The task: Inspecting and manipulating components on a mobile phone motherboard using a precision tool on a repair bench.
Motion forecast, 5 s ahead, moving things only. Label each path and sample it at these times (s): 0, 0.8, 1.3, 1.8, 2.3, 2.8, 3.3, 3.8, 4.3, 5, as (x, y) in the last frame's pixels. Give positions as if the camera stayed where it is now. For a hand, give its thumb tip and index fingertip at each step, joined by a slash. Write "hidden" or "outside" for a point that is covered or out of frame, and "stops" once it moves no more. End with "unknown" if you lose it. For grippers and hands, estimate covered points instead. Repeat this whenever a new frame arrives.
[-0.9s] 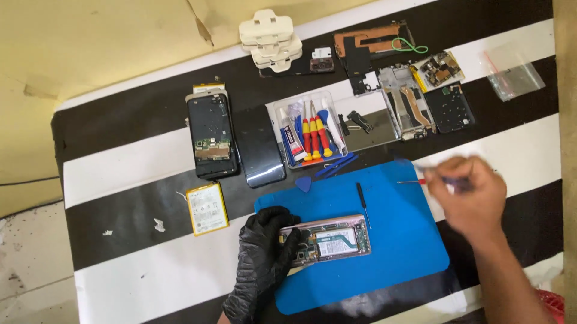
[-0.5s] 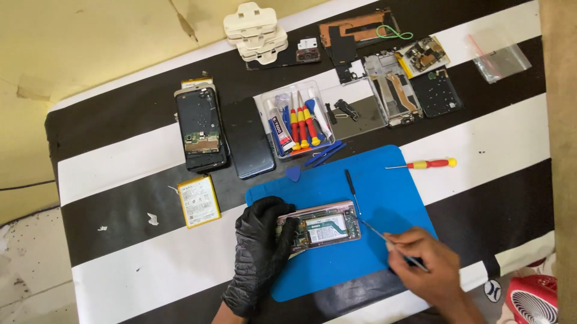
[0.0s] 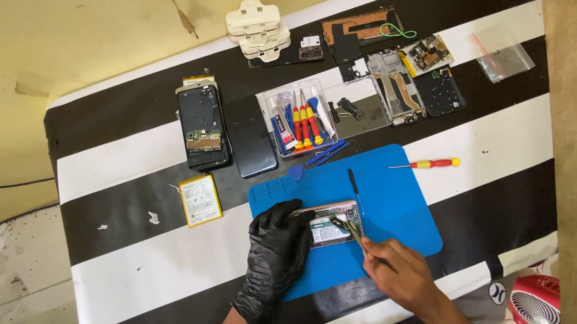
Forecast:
metal tweezers: (362, 242) (362, 240) (361, 240) (379, 250) (392, 210) hidden hidden hidden hidden hidden
dark-handled metal tweezers: hidden hidden hidden hidden hidden hidden (287, 254) (275, 254) (265, 255) hidden
left hand: (309, 233)/(310, 212) (320, 241)/(325, 216) (329, 244)/(329, 216) (327, 244)/(323, 210) (321, 255)/(311, 203) (323, 262)/(308, 201) (297, 265)/(271, 198) (274, 257)/(264, 247) (285, 255)/(255, 212) (298, 213)/(290, 181)
right hand: (364, 256)/(383, 274) (365, 255)/(381, 271) (366, 258)/(381, 272) (381, 261)/(388, 263) (386, 216)/(378, 211) (354, 254)/(352, 204) (350, 266)/(363, 215) (344, 268)/(367, 221) (328, 275)/(358, 232) (319, 285)/(348, 238)

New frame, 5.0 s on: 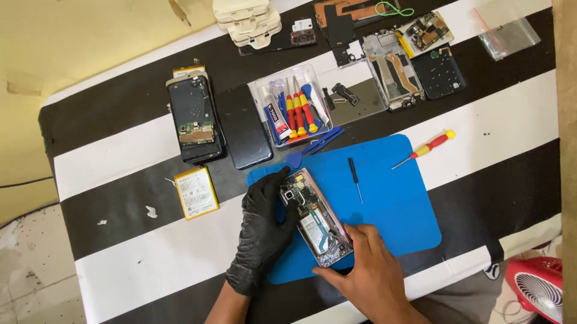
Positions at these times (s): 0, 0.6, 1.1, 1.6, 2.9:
metal tweezers: hidden (387, 214) (353, 204) (351, 208) (355, 222)
left hand: (293, 203)/(284, 170) (288, 202)/(282, 171) (291, 198)/(289, 171) (291, 199)/(290, 174) (327, 240)/(300, 184)
right hand: (317, 273)/(346, 226) (372, 232)/(361, 228) (343, 210)/(353, 209) (339, 214)/(350, 216) (339, 232)/(347, 227)

